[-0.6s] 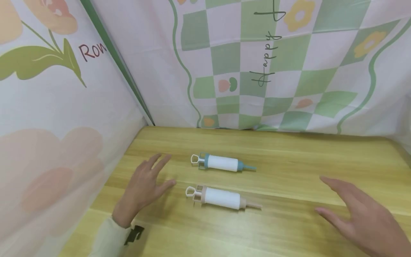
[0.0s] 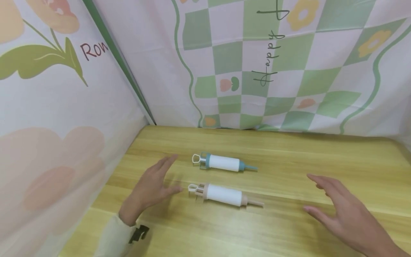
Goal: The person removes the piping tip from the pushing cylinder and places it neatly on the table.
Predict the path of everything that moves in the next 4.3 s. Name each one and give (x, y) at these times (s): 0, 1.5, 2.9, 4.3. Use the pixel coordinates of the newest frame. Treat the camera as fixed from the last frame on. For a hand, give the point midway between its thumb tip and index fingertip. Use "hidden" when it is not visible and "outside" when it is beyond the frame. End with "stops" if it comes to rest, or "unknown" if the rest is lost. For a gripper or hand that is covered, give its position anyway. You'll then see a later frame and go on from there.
left hand: (189, 171) (204, 183) (212, 186) (217, 189)
right hand: (314, 192) (296, 195) (268, 198) (255, 195)

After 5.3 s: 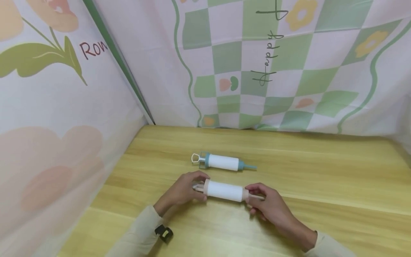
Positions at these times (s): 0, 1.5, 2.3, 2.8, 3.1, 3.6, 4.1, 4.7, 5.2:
white and pink piping cylinder: (222, 190) (239, 175) (243, 175) (243, 176) (242, 176) (239, 176) stops
long pink piping tip: (256, 196) (283, 178) (286, 178) (289, 180) (288, 180) (283, 180) stops
pink screw collar ring: (246, 194) (270, 177) (273, 177) (274, 179) (273, 179) stops
left hand: (217, 188) (230, 175) (233, 174) (233, 175) (233, 176) stops
right hand: (254, 194) (279, 174) (282, 176) (283, 173) (280, 175) (277, 176) (276, 179) (280, 172) (279, 176)

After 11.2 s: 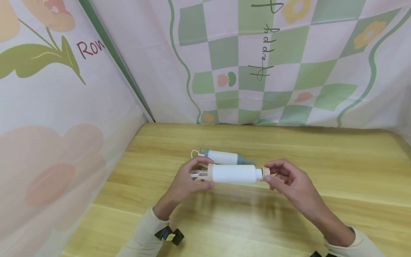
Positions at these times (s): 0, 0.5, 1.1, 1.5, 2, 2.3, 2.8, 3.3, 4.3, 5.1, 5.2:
white and pink piping cylinder: (231, 173) (231, 176) (224, 178) (220, 180) (218, 187) (217, 190) (215, 191) (205, 189) stops
long pink piping tip: (275, 175) (277, 174) (280, 176) (278, 178) (279, 180) (278, 181) (277, 181) (277, 181) (275, 183) (272, 185) (272, 185)
pink screw collar ring: (266, 173) (269, 174) (270, 175) (269, 176) (270, 178) (269, 179) (268, 180) (268, 181) (267, 182) (264, 183) (263, 183)
left hand: (221, 173) (219, 176) (212, 178) (208, 180) (207, 185) (205, 188) (204, 191) (204, 191) (211, 180) (233, 178) (236, 179)
right hand: (274, 172) (277, 171) (280, 173) (278, 176) (280, 177) (279, 179) (278, 179) (278, 180) (277, 181) (274, 182) (274, 183)

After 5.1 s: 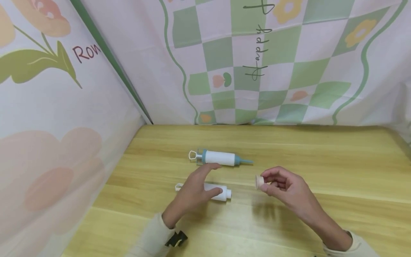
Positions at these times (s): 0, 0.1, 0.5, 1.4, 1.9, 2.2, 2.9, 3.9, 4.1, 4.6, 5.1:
long pink piping tip: (268, 183) (268, 184) (266, 185) (264, 186) (264, 188) (262, 188) (259, 188) (258, 184) stops
pink screw collar ring: (259, 182) (259, 182) (258, 183) (256, 184) (256, 186) (254, 187) (252, 187) (247, 183) stops
left hand: (230, 177) (233, 179) (241, 181) (253, 184) (259, 186) (262, 188) (260, 189) (255, 184) stops
right hand: (270, 181) (270, 181) (268, 182) (267, 183) (266, 185) (265, 186) (263, 186) (271, 185) (271, 184) (268, 184) (266, 185)

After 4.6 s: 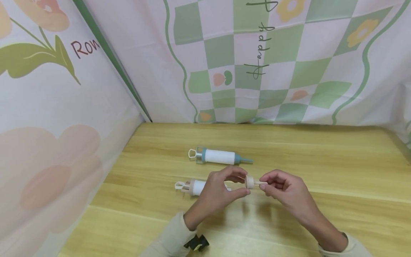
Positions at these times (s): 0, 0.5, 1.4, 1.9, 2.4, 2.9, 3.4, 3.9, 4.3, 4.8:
long pink piping tip: (259, 183) (258, 183) (256, 182) (255, 180) (255, 180) (255, 181) (248, 181) (248, 181) (250, 182) (252, 184)
pink screw collar ring: (250, 182) (251, 183) (251, 182) (249, 180) (250, 180) (251, 181) (253, 181) (258, 181) (264, 180) (276, 182)
right hand: (269, 183) (267, 184) (265, 182) (263, 179) (260, 179) (260, 180) (262, 180) (266, 180) (274, 179) (284, 182)

